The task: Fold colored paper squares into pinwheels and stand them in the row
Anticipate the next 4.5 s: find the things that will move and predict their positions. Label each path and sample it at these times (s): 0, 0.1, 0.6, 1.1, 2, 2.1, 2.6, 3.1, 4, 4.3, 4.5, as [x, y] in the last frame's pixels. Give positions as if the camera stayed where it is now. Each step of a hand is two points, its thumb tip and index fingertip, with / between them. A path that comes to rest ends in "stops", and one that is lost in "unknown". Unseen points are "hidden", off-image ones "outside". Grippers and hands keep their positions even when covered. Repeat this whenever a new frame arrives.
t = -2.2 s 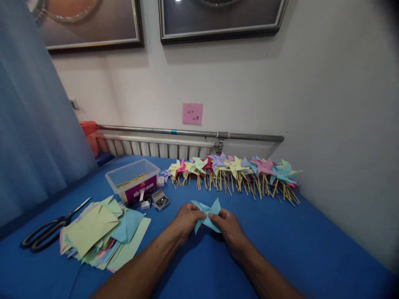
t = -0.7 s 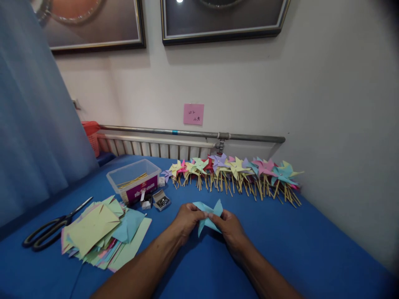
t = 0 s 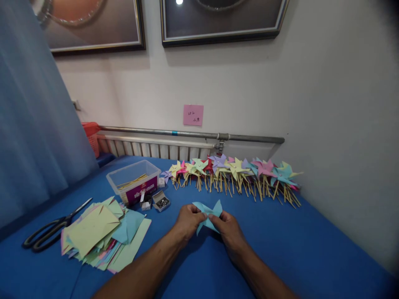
small open box of thumbtacks: [161, 201] [161, 201] [161, 201] [161, 201] [161, 201] [161, 201] [168, 206] [165, 203] [160, 200] [162, 197] [162, 197]
left hand: [209, 215]/[203, 216] [209, 215]/[203, 216] [210, 214]/[204, 216] [199, 200]/[197, 207] [165, 205]/[164, 207] [163, 206]/[163, 208] [164, 201]/[164, 204] [172, 203]/[172, 206] [178, 218]/[176, 220] [175, 211]/[176, 214] [180, 220]/[181, 223]

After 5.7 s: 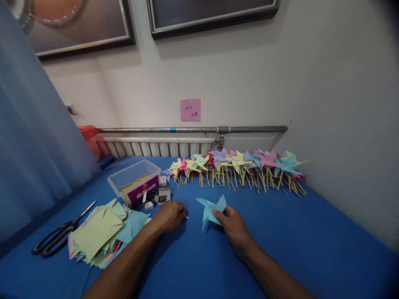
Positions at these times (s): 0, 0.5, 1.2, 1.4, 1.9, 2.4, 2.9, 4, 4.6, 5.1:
light blue paper pinwheel: [211, 211] [211, 211] [211, 211] [212, 211] [211, 211] [220, 203] [219, 204] [216, 206] stops
left hand: [182, 214]/[185, 219] [183, 217]/[186, 219] [185, 216]/[186, 218] [185, 213]/[185, 217] [184, 215]/[186, 217] [211, 204]/[210, 205] [214, 208]/[214, 209] [212, 207]/[209, 210] stops
right hand: [211, 207]/[208, 207] [211, 207]/[208, 208] [211, 208]/[208, 208] [211, 207]/[208, 207] [212, 206]/[208, 207] [220, 200]/[218, 202] [217, 202]/[215, 200] [214, 204]/[211, 203] stops

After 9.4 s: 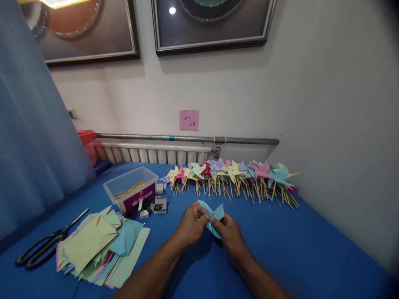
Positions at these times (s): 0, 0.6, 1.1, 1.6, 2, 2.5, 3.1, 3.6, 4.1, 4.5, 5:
left hand: [208, 216]/[206, 220] [206, 216]/[208, 219] [207, 216]/[205, 215] [205, 215]/[207, 218] [206, 217]/[208, 219] [205, 217]/[208, 219] [196, 206]/[198, 209] [199, 211]/[199, 213] [203, 215]/[203, 218] [201, 212]/[202, 215] [200, 216]/[205, 216]

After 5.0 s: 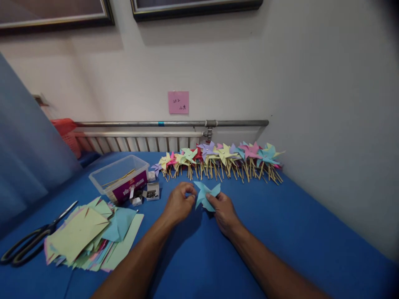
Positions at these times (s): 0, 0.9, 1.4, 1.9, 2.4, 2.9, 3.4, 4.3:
left hand: [192, 198]/[197, 197] [196, 197]/[198, 200] [197, 196]/[197, 199] [196, 196]/[196, 199] [196, 197]/[197, 200] [199, 208]/[205, 205] [201, 200]/[206, 200] [196, 194]/[196, 195]
right hand: [205, 192]/[205, 192] [199, 197]/[198, 196] [198, 198]/[197, 197] [199, 196]/[195, 195] [199, 195]/[197, 198] [204, 192]/[204, 194] stops

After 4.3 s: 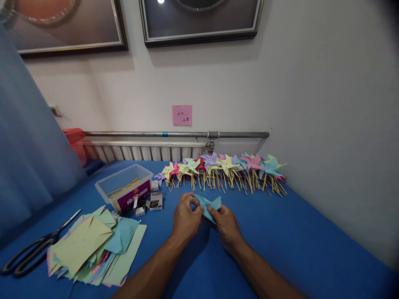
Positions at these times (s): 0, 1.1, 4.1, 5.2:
left hand: [199, 205]/[199, 206] [201, 214]/[201, 217] [199, 210]/[202, 213] [198, 213]/[198, 218]
right hand: [206, 204]/[204, 204] [206, 204]/[206, 205] [202, 208]/[199, 207] [200, 210]/[198, 211]

